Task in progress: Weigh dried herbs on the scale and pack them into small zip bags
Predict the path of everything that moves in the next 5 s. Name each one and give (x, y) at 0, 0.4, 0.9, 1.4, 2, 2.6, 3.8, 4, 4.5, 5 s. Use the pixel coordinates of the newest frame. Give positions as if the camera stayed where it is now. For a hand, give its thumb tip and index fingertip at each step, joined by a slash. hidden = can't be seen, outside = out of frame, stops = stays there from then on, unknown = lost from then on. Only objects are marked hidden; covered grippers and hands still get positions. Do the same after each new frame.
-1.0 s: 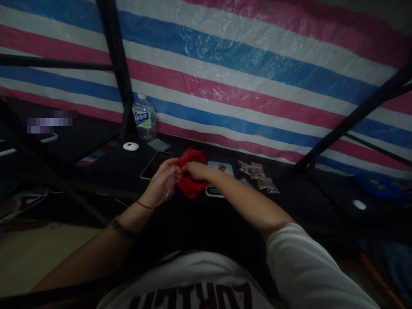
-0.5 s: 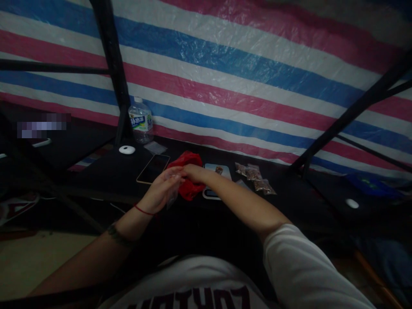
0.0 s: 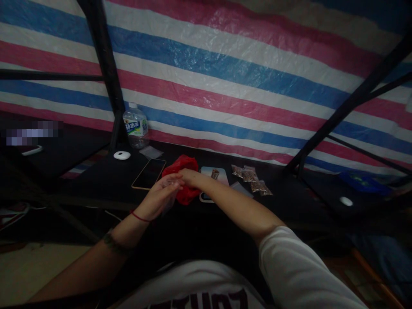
small clear zip bag: (169, 201) (169, 198) (168, 196) (167, 196) (179, 196) (174, 190) (192, 195) (205, 207) (209, 201) (202, 194)
left hand: (179, 183)/(181, 177) (180, 183)/(181, 176) (182, 183)/(182, 177) (180, 182)/(181, 176) (187, 203)/(189, 186) (182, 193)/(185, 178) (195, 205)/(195, 182) (209, 214)/(210, 199) (216, 210)/(213, 201) (209, 202)/(208, 192)

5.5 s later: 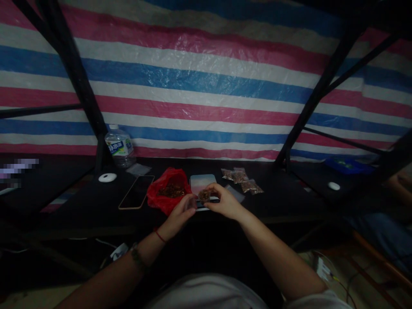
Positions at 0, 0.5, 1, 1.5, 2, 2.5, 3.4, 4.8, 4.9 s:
small clear zip bag: (191, 203) (192, 205) (193, 207) (192, 209) (195, 214) (193, 211) (170, 212) (168, 220) (168, 219)
small clear measuring cup: (206, 196) (205, 199) (206, 198) (206, 201) (204, 208) (205, 206) (204, 184) (167, 191) (171, 190)
left hand: (196, 209)/(198, 198) (197, 211)/(201, 197) (198, 209)/(201, 198) (202, 216)/(199, 203) (205, 222)/(203, 205) (203, 218)/(201, 204) (179, 214)/(178, 200) (176, 223)/(179, 212) (176, 222)/(179, 212)
right hand: (205, 205)/(205, 192) (204, 208)/(204, 195) (204, 208)/(202, 194) (208, 209)/(206, 198) (207, 214)/(197, 204) (210, 214)/(198, 195) (203, 184)/(202, 171) (170, 196)/(165, 195) (172, 198)/(166, 192)

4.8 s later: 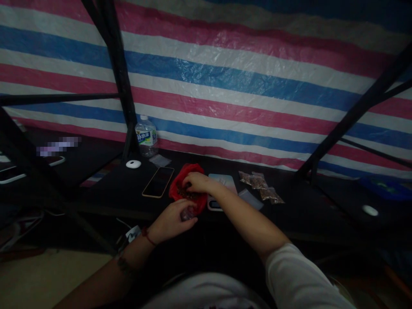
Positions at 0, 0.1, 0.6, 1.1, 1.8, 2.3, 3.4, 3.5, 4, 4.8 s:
small clear zip bag: (187, 214) (188, 213) (187, 213) (188, 213) (188, 212) (153, 188) hidden hidden hidden hidden
small clear measuring cup: (186, 185) (189, 185) (190, 188) (188, 190) (191, 185) (230, 167) (200, 187) (198, 185) (189, 188) (189, 183)
left hand: (195, 218)/(197, 208) (195, 218)/(197, 208) (195, 218)/(196, 208) (195, 217)/(196, 208) (195, 217)/(196, 208) (167, 191)/(163, 184) unknown
right hand: (188, 190)/(183, 188) (190, 193)/(184, 186) (191, 193)/(186, 190) (190, 197)/(184, 190) (192, 185)/(187, 185) (226, 169)/(224, 162) (201, 191)/(197, 190) (202, 187)/(198, 188) (193, 194)/(187, 190) (187, 192)/(182, 184)

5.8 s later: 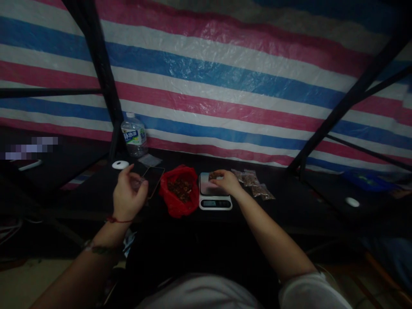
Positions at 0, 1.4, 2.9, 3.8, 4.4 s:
small clear zip bag: (135, 184) (240, 204) (210, 234) (209, 229) (209, 227)
left hand: (147, 181)/(134, 165) (205, 206)/(205, 207) (217, 251)/(222, 229) (216, 241)/(219, 228) (214, 240)/(217, 229)
right hand: (210, 182)/(211, 177) (248, 201)/(241, 203) (178, 187)/(172, 185) (182, 183)/(176, 182) (217, 178)/(212, 176)

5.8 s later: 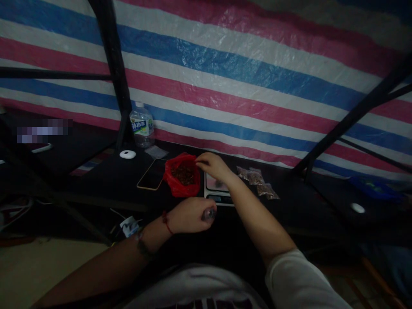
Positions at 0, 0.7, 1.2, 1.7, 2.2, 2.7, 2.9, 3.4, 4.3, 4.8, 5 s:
small clear zip bag: (209, 215) (172, 170) (163, 185) (167, 184) (168, 184) (154, 185) (160, 192) (173, 189) hidden hidden (161, 185)
small clear measuring cup: (218, 184) (193, 173) (189, 176) (185, 175) (187, 173) (188, 170) (186, 171) (191, 174) stops
left hand: (209, 218)/(214, 216) (176, 175)/(177, 169) (166, 193)/(167, 187) (175, 188)/(175, 181) (176, 185)/(175, 186) (163, 193)/(161, 189) (164, 201)/(163, 199) (182, 195)/(177, 186) (175, 185)/(175, 189) (173, 184)/(174, 185) (167, 189)/(167, 190)
right hand: (197, 167)/(194, 165) (194, 179)/(190, 165) (191, 181)/(187, 175) (186, 184)/(179, 181) (186, 183)/(181, 182) (187, 181)/(180, 167) (187, 180)/(181, 169) (191, 187)/(187, 186) (185, 187)/(185, 187) (186, 185)/(181, 178) (188, 183)/(187, 173)

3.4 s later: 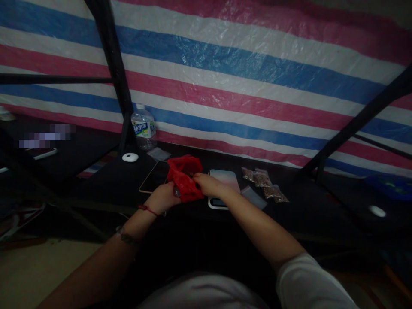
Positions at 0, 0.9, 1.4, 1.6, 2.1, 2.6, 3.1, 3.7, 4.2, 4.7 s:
small clear zip bag: (176, 192) hidden hidden (163, 188) (169, 198) (177, 205) (158, 182) (166, 184) (166, 197) (164, 195)
small clear measuring cup: (193, 178) (193, 178) (193, 178) (193, 176) (194, 176) (202, 165) (195, 178) (194, 175) hidden hidden
left hand: (185, 199)/(181, 189) (178, 188)/(178, 192) (176, 187)/(177, 188) (169, 193)/(170, 194) (178, 209)/(176, 205) (191, 186)/(192, 184) (175, 177)/(173, 183) (173, 188)/(169, 182) (175, 184)/(174, 181) (177, 182)/(174, 179)
right hand: (195, 189)/(190, 189) (188, 190)/(188, 189) (189, 188)/(184, 181) (191, 185)/(190, 175) (191, 184)/(190, 173) (204, 165)/(199, 157) (196, 187)/(188, 177) (197, 180)/(190, 172) (183, 182)/(178, 181) unknown

